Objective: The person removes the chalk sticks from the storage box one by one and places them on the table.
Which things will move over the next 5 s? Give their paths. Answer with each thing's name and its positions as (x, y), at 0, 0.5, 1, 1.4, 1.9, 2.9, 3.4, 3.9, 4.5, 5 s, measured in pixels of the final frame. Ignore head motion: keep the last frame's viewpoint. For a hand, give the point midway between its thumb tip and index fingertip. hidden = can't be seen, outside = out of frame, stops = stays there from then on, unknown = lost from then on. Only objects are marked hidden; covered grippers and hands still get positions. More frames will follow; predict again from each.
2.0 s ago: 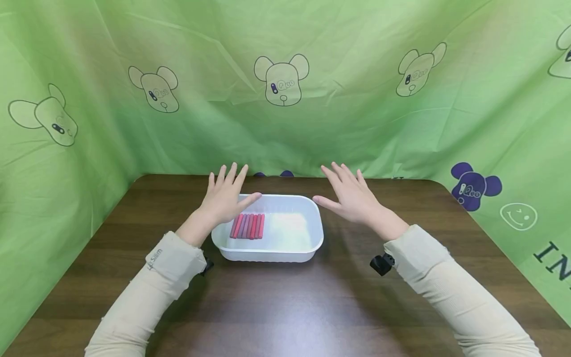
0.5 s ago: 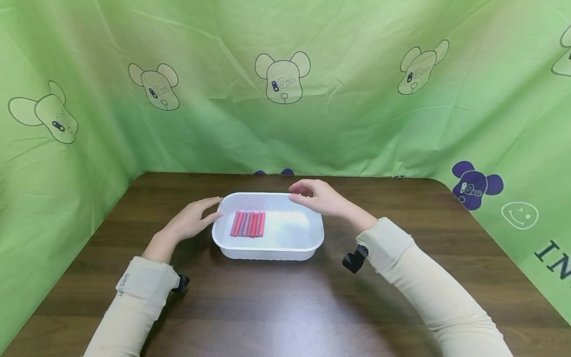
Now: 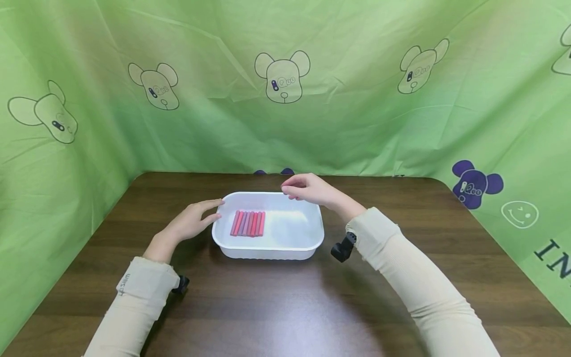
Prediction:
right hand: (298, 190) (290, 191) (284, 197) (280, 202) (281, 212) (279, 222) (278, 223) (279, 224) (282, 224) (283, 219)

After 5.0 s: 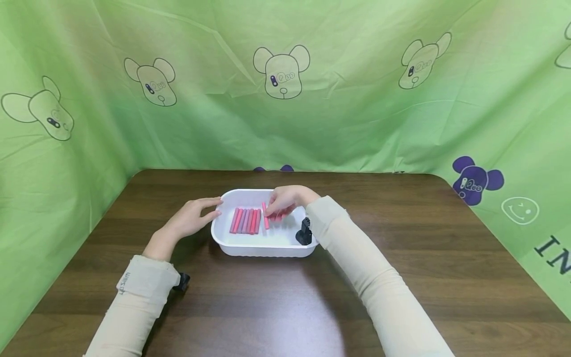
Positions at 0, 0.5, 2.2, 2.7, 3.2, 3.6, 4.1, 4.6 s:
bright pink chalk stick: (266, 216) (270, 210) (301, 199) (318, 201) (330, 204) (338, 208) (340, 216) (341, 220)
right hand: (283, 217) (287, 212) (317, 204) (333, 205) (346, 208) (354, 212) (357, 218) (357, 223)

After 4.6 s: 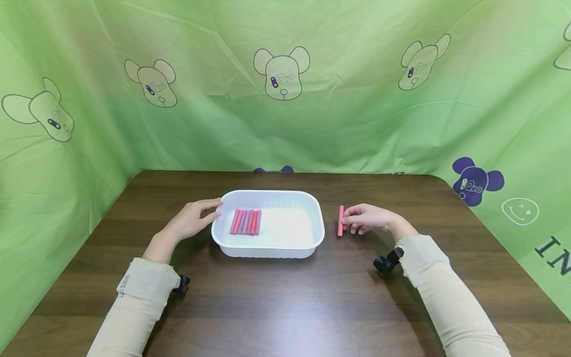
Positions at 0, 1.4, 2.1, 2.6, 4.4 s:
right hand: (357, 224) (356, 226) (348, 209) (333, 205) (283, 204)

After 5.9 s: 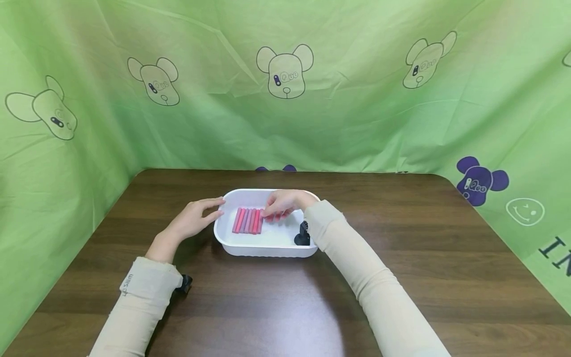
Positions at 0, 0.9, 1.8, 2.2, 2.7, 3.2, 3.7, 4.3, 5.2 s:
dusty pink chalk stick: (260, 221) (260, 221) (264, 216) (266, 210) (270, 204) (277, 205) (286, 207) (301, 209) (320, 210)
right hand: (280, 217) (277, 221) (281, 217) (282, 210) (287, 205) (293, 207) (302, 209) (318, 212) (337, 212)

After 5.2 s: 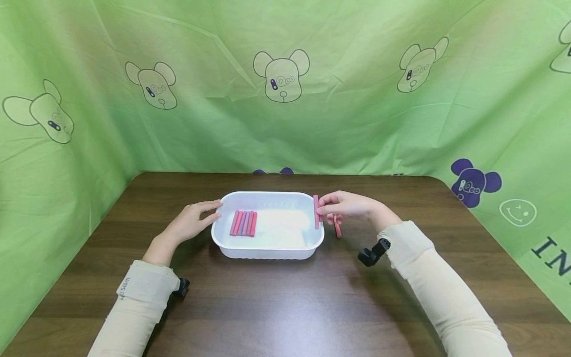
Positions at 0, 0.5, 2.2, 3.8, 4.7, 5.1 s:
dusty pink chalk stick: (317, 212) (328, 211) (345, 222) stops
right hand: (334, 214) (345, 215) (362, 224) (358, 224) (328, 203) (312, 203)

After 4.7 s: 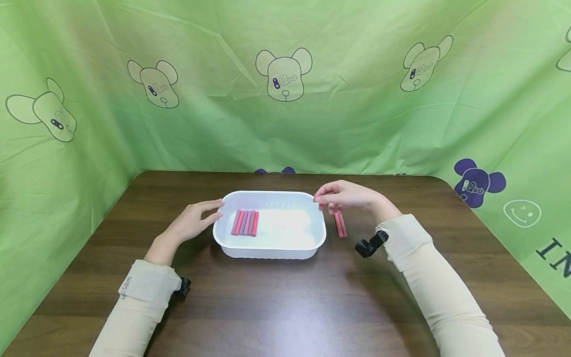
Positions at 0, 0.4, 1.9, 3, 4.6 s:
right hand: (330, 203) (314, 202) (281, 208) (275, 222) (277, 219)

